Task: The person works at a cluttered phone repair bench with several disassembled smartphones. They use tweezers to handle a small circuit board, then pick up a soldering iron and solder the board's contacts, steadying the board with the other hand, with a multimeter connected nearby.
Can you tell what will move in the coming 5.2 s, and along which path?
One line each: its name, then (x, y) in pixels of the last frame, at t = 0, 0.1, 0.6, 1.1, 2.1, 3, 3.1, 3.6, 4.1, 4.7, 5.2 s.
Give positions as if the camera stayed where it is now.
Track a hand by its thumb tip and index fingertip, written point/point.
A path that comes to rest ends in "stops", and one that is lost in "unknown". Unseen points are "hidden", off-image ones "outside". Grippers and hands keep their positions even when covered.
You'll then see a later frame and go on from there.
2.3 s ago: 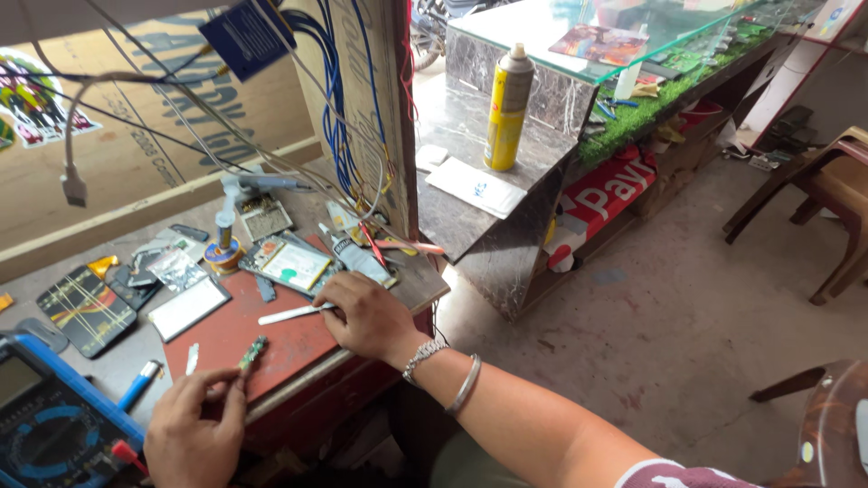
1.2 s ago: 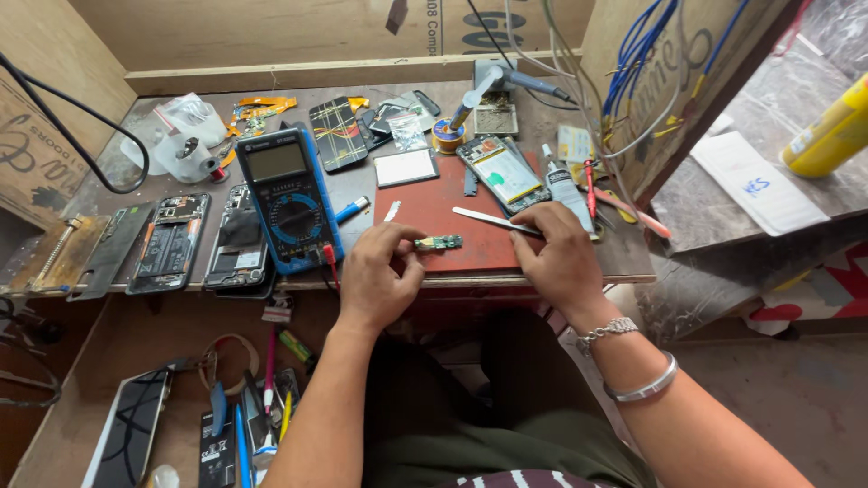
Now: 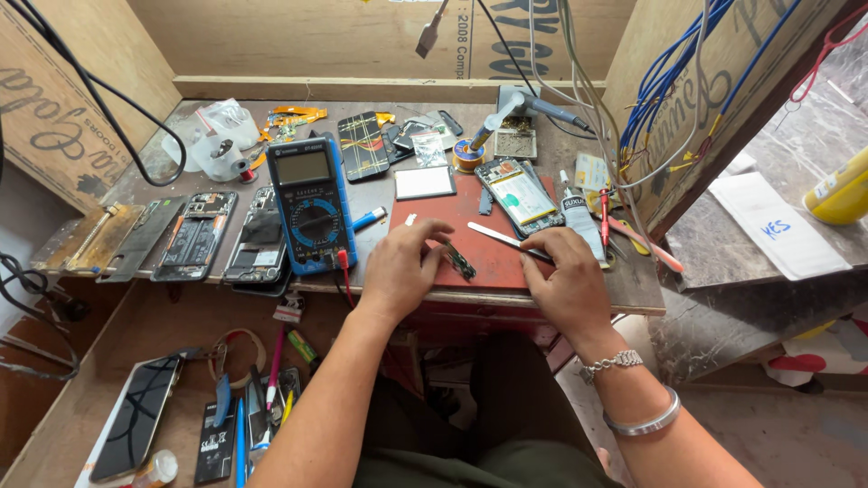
small green circuit board: (460, 262) (464, 267) (469, 272) (476, 271) (480, 269) stops
metal tweezers: (506, 240) (506, 239) (525, 236) (548, 236) stops
white USB cable: (426, 41) (426, 41) (426, 41) (426, 41) (426, 41) (456, 47) (448, 21) outside outside outside outside
left hand: (443, 249)/(448, 232) (447, 251)/(451, 239) (448, 264)/(453, 255) (458, 262)/(460, 254) (463, 261)/(465, 255) (464, 261)/(467, 257) (464, 261)/(468, 256) (469, 262)/(473, 258) (470, 263)/(472, 258) outside outside
right hand: (524, 255)/(529, 246) (524, 259)/(529, 249) (547, 261)/(550, 250) (549, 129)/(536, 136) (539, 120)/(544, 105) (470, 117)/(454, 90) (477, 86)/(453, 60) outside outside outside outside

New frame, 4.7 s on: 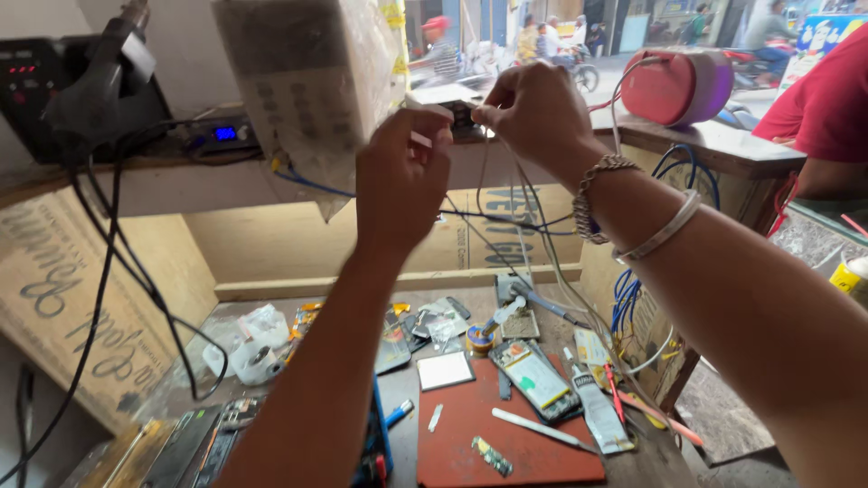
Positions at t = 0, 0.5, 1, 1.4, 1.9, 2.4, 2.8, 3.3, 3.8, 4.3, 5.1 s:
small green circuit board: (491, 455) (491, 455) (491, 455) (491, 455) (491, 455) (491, 455) (491, 455) (491, 455) (491, 455) (491, 455) (474, 461)
blue-grey soldering iron: (545, 302) (545, 302) (545, 302) (545, 302) (545, 302) (545, 302) (545, 302) (542, 304) (564, 365) (611, 454) (562, 452)
white USB cable: (476, 111) (476, 117) hidden hidden hidden (445, 101) stops
left hand: (442, 139)/(440, 127) (436, 120)/(452, 86) (441, 126)/(454, 97) (433, 132)/(448, 101) (423, 125)/(436, 97) (454, 309)/(465, 289) (462, 404)/(460, 382) (470, 407)/(465, 391) (472, 411)/(467, 397) (459, 407)/(456, 391) (491, 475)/(452, 415)
right hand: (471, 115)/(489, 112) (465, 112)/(480, 108) (464, 110)/(481, 109) (451, 105)/(465, 104) (456, 129)/(454, 129) outside outside (530, 287)/(516, 299) (540, 362)/(543, 345) (605, 441)/(582, 428) (529, 427)/(529, 410)

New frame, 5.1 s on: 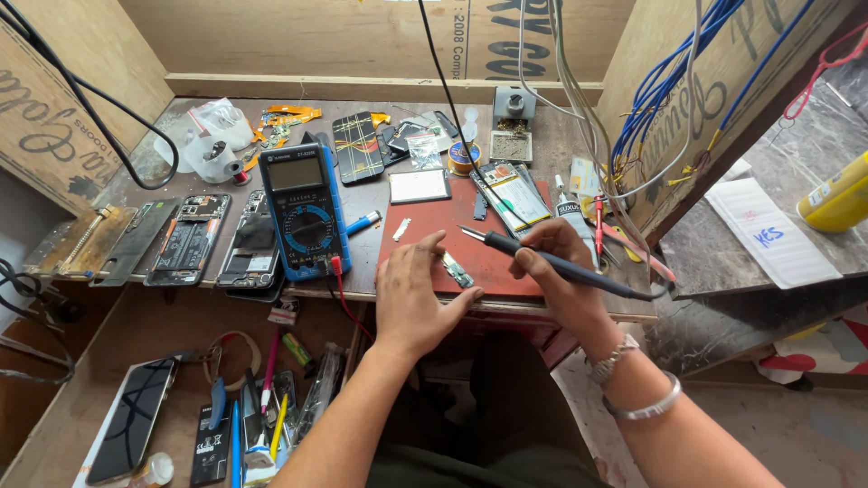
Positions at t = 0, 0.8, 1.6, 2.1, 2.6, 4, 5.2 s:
small green circuit board: (456, 270) (449, 262) (450, 252) (445, 257) (447, 264) (463, 275) (465, 276)
blue-grey soldering iron: (556, 264) (556, 257) (572, 246) (566, 247) (557, 258) (542, 292) (545, 284)
left hand: (475, 292)/(442, 234) (449, 276)/(439, 237) (441, 256)/(439, 229) (465, 267)/(433, 230) (464, 276)/(438, 249) (458, 285)/(448, 276) (459, 286)/(450, 278)
right hand: (521, 253)/(525, 238) (523, 247)/(515, 230) (523, 224)/(509, 204) (523, 233)/(507, 212) (518, 258)/(511, 235) (502, 289)/(502, 276) (499, 282)/(505, 272)

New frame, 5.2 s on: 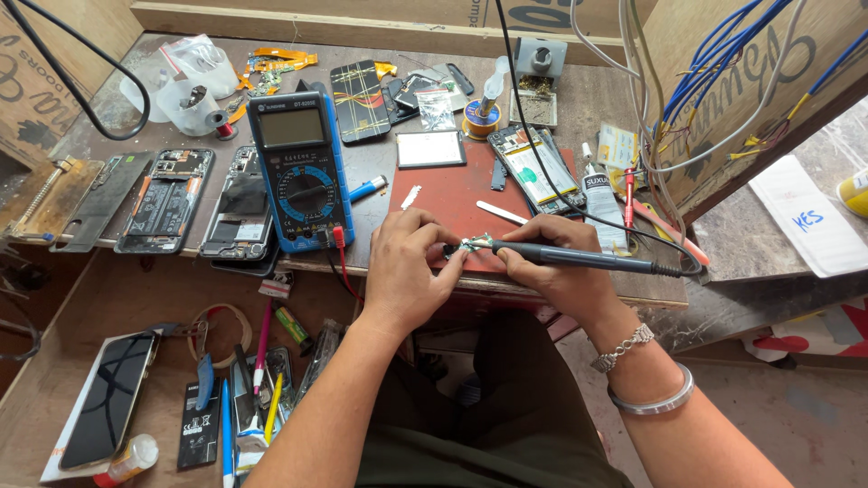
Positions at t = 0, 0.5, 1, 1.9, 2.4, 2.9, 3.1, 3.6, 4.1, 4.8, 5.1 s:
small green circuit board: (472, 245) (477, 241) (495, 241) (483, 243) (479, 270) (489, 269) stops
blue-grey soldering iron: (570, 258) (579, 251) (600, 252) (610, 250) (598, 277) (605, 282) (601, 267) stops
left hand: (461, 255)/(451, 246) (467, 250)/(460, 235) (476, 274)/(477, 258) (469, 269)/(467, 233) (454, 269)/(455, 261) (461, 276)/(464, 269) stops
right hand: (503, 252)/(510, 242) (513, 247)/(519, 238) (533, 249)/(535, 237) (543, 242)/(545, 228) (529, 267)/(527, 251) (532, 272)/(531, 247) (537, 257)/(533, 241) (529, 270)/(531, 253) (532, 275)/(530, 258) stops

